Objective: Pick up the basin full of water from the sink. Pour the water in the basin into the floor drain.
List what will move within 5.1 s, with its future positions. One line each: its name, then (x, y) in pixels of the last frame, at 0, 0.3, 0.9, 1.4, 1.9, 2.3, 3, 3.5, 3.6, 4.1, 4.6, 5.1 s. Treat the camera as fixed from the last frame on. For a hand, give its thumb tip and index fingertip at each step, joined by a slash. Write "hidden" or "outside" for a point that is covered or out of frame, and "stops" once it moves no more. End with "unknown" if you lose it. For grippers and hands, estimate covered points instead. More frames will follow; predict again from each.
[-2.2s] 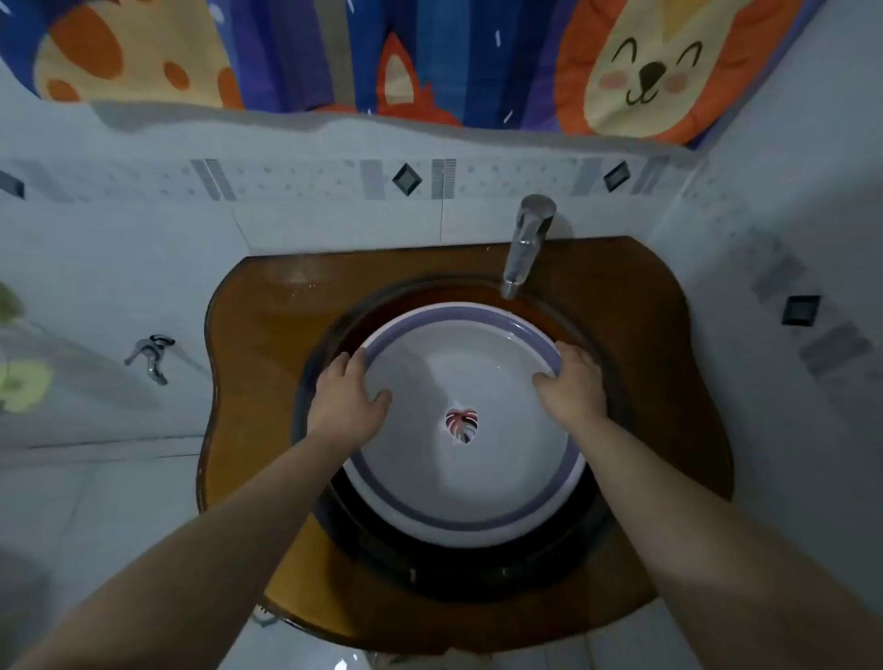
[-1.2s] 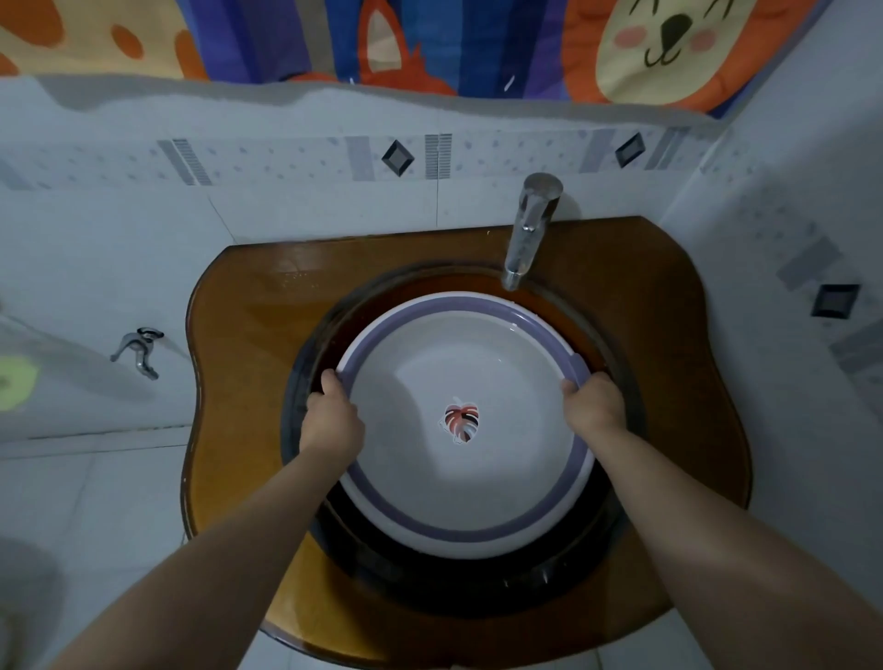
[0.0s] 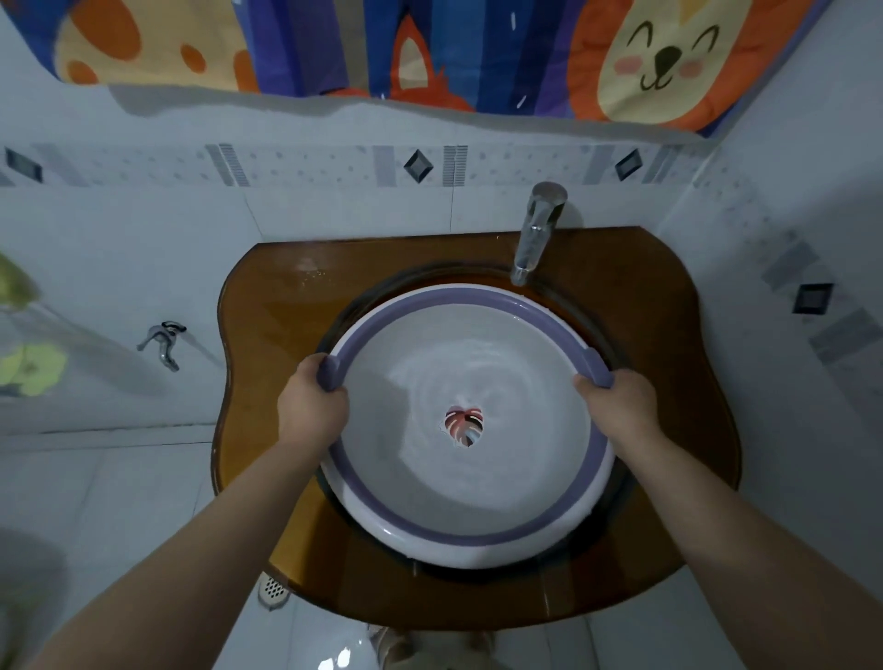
white basin with purple rim: (466, 426) (453, 431) (329, 443) (151, 510) outside outside (19, 656) (166, 595) (181, 587) (219, 561) (225, 551) (230, 548)
left hand: (339, 381)/(330, 355) (321, 386)/(306, 357) (167, 399)/(138, 381) outside outside outside outside outside (75, 658)/(107, 658) (135, 612)/(157, 612) (147, 601)/(167, 605) (155, 595)/(173, 600)
right hand: (576, 377)/(584, 400) (567, 371)/(579, 394) (471, 312)/(485, 356) (274, 299)/(291, 345) (26, 414)/(93, 450) outside/(27, 525) (88, 503)/(121, 520) (194, 499)/(223, 504) (207, 496)/(232, 505) (242, 484)/(254, 497) (246, 478)/(260, 488) (254, 474)/(266, 484)

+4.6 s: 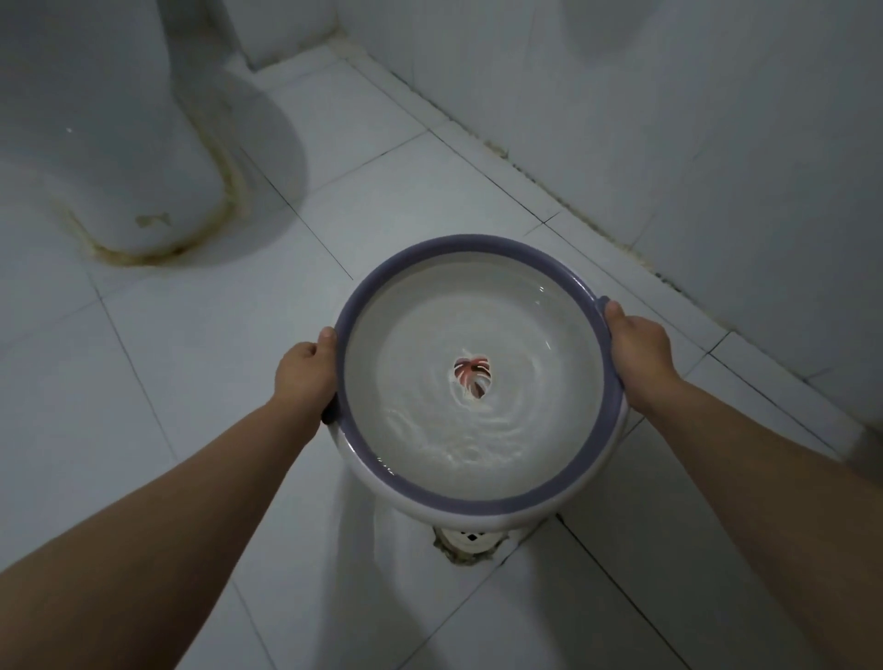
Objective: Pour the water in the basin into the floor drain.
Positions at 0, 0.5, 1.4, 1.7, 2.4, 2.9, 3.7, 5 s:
left hand: (326, 323)/(338, 362) (340, 327)/(349, 364) (334, 335)/(339, 369) (335, 338)/(336, 372) (337, 335)/(335, 371) (340, 335)/(337, 370) (337, 339)/(334, 374) (341, 332)/(338, 367)

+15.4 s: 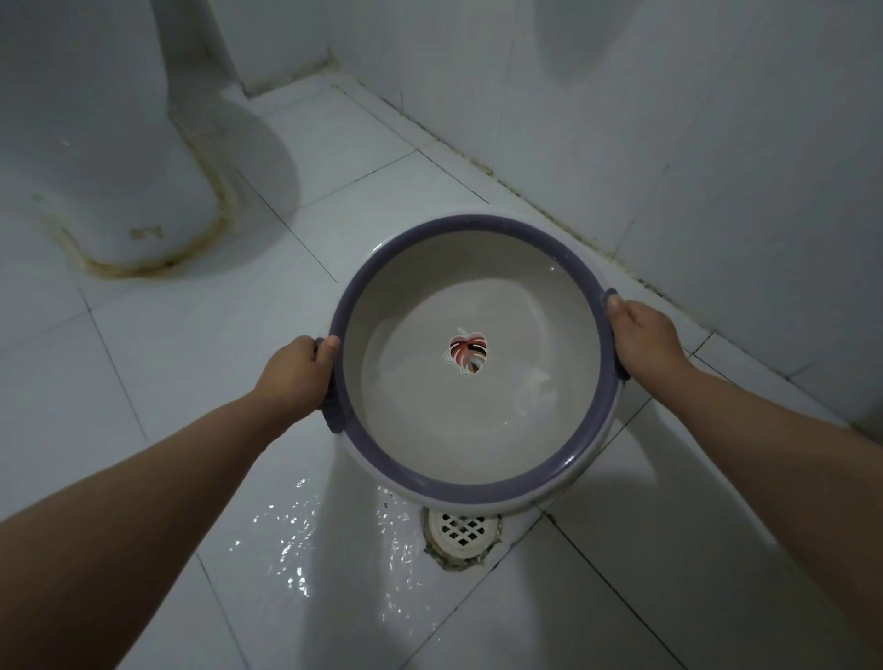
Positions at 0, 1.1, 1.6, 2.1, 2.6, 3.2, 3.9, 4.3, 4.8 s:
left hand: (330, 330)/(329, 365) (331, 335)/(328, 366) (332, 338)/(329, 370) (331, 342)/(328, 374) (329, 345)/(326, 379) (327, 351)/(323, 385) (326, 355)/(324, 388) stops
right hand: (608, 290)/(606, 333) (613, 294)/(610, 337) (612, 294)/(610, 337) (612, 297)/(611, 338) (611, 297)/(611, 339) (613, 298)/(610, 336) (615, 300)/(613, 339) stops

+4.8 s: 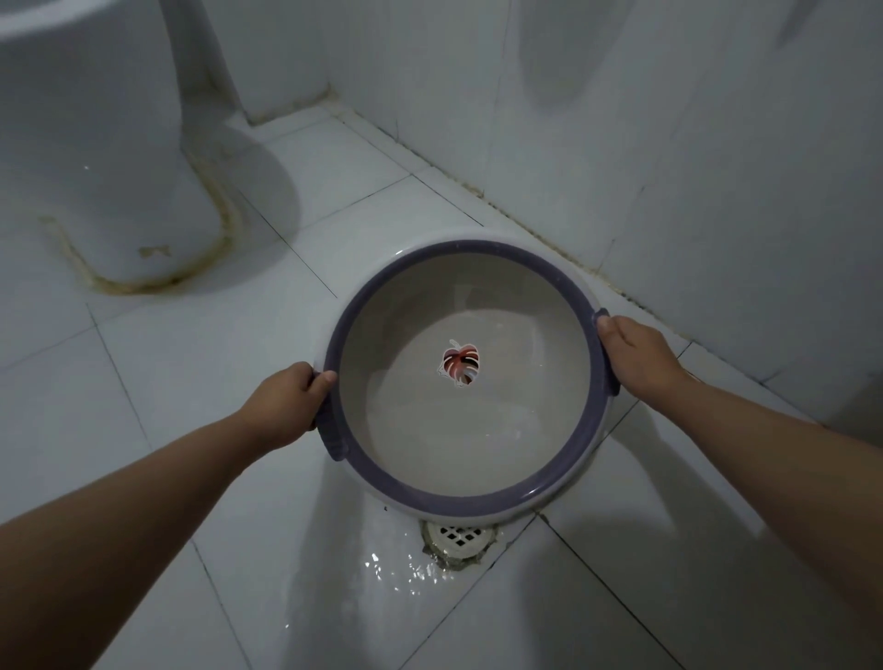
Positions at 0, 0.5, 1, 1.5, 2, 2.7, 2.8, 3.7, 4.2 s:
left hand: (332, 366)/(324, 396) (332, 368)/(322, 398) (330, 366)/(316, 395) (327, 366)/(313, 395) (327, 370)/(312, 396) (327, 377)/(307, 401) (324, 377)/(307, 400) stops

